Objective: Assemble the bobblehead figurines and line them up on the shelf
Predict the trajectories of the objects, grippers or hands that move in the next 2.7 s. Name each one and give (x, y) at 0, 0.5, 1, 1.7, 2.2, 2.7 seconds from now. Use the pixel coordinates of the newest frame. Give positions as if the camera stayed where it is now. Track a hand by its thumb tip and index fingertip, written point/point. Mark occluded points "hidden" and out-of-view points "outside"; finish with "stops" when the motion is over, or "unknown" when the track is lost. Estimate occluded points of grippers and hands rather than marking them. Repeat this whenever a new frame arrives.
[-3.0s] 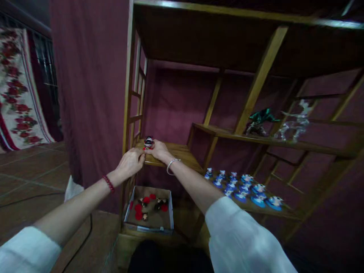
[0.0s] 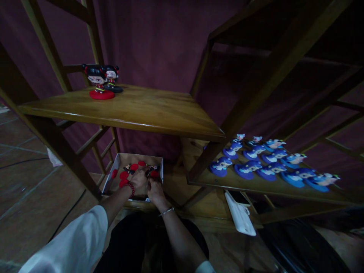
black-haired bobblehead figurine: (148, 184) (147, 186) (148, 185) (148, 177) stops
right hand: (149, 187)/(146, 182) (146, 187)/(144, 181) (149, 185)/(146, 182) (149, 183)/(148, 175) stops

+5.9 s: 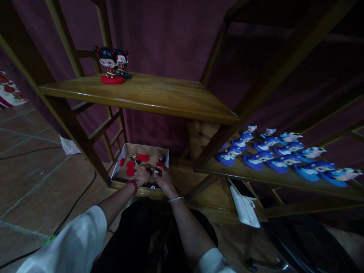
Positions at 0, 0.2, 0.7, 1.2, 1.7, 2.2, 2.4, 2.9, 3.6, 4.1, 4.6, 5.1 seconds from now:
left hand: (147, 171)/(150, 168) (148, 170)/(150, 168) (147, 169)/(150, 166) (145, 167)/(148, 160) (146, 164)/(148, 159) (146, 161)/(149, 159) (146, 162)/(149, 159) (148, 163)/(152, 159) (146, 165)/(150, 161) (147, 169)/(151, 161) (146, 169)/(152, 162) (144, 168)/(149, 161)

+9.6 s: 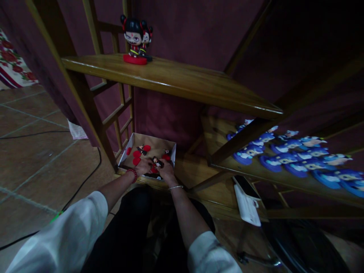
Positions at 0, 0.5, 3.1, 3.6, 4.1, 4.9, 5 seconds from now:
round red figurine base: (154, 170) (154, 170) (153, 171) (154, 170) (154, 171) (155, 161) (155, 162)

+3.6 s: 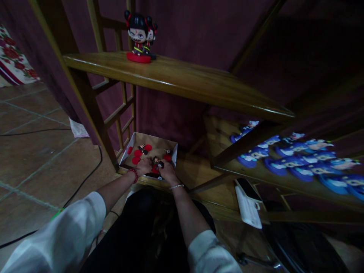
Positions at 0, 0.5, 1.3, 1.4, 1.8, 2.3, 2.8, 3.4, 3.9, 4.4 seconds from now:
black-haired bobblehead figurine: (158, 162) (159, 162) (164, 160) stops
round red figurine base: (155, 170) (155, 171) (156, 162) stops
left hand: (152, 169)/(153, 170) (156, 170)/(155, 166) (153, 162)/(153, 161) (153, 162)/(153, 161) (155, 162)/(156, 159) (155, 163)/(156, 156) (155, 163)/(156, 159) stops
right hand: (158, 168)/(158, 164) (158, 167)/(160, 162) (160, 162)/(161, 159) stops

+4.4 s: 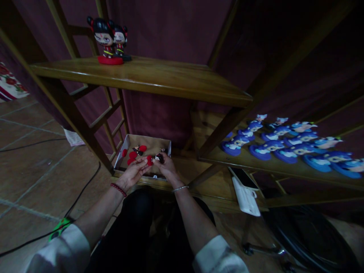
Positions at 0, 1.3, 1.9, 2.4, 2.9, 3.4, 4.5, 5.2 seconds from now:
black-haired bobblehead figurine: (159, 158) (152, 162) (150, 163) (149, 163) (149, 164) (150, 163) (153, 163) (152, 159)
round red figurine base: (150, 160) (150, 169) (149, 170) (148, 171) (148, 170) (149, 171) hidden (147, 171)
right hand: (154, 160)/(156, 157) (152, 166)/(150, 160) (151, 167)/(150, 160) (151, 167)/(148, 163) (150, 167)/(148, 163) (150, 168)/(148, 163) (153, 167)/(151, 160) (154, 166)/(153, 153)

